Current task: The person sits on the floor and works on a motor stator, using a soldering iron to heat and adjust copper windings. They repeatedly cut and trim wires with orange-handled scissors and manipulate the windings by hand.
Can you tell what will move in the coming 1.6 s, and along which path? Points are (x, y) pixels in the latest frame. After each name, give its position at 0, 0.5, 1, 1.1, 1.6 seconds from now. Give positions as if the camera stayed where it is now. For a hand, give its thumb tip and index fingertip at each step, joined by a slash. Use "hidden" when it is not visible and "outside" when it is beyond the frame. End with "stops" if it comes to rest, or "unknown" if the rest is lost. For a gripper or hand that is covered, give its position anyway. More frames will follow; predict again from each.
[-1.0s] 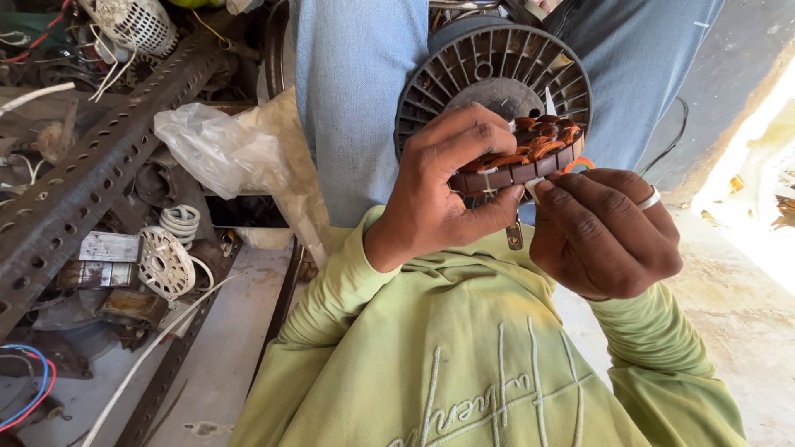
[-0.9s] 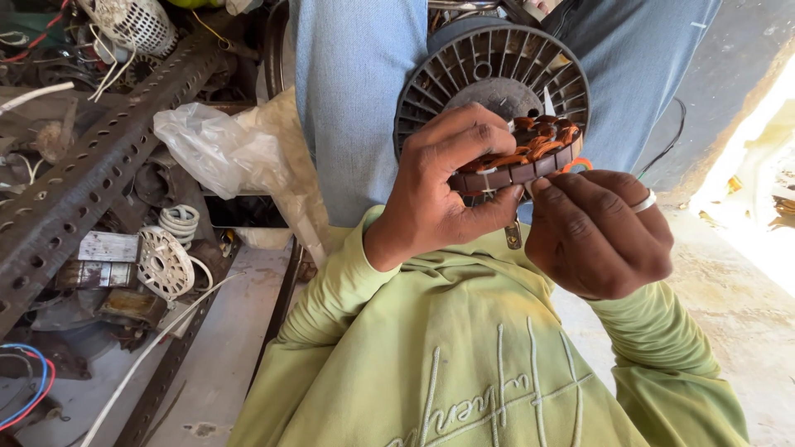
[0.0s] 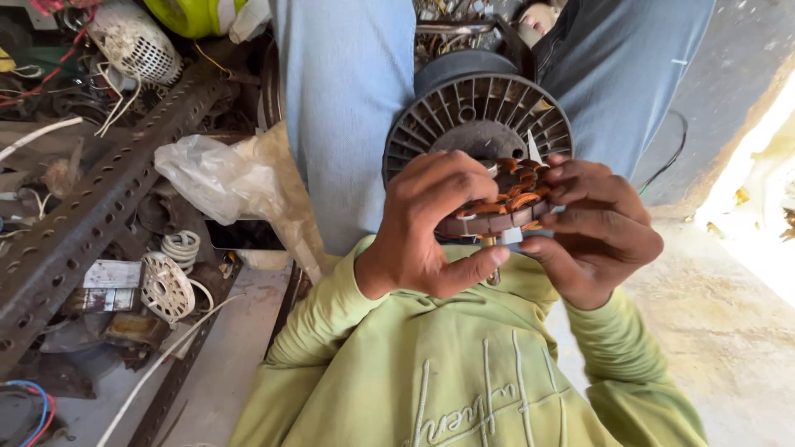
motor stator with copper windings: (496, 205) (485, 188) (481, 189) (480, 190) (492, 211)
left hand: (499, 244)/(489, 201) (508, 238)/(480, 206) (504, 233)/(483, 208) (501, 234)/(483, 210) (473, 243)/(461, 206)
right hand: (526, 235)/(552, 216) (516, 241)/(553, 233) (514, 242)/(573, 239) (514, 243)/(571, 239) (514, 229)/(545, 191)

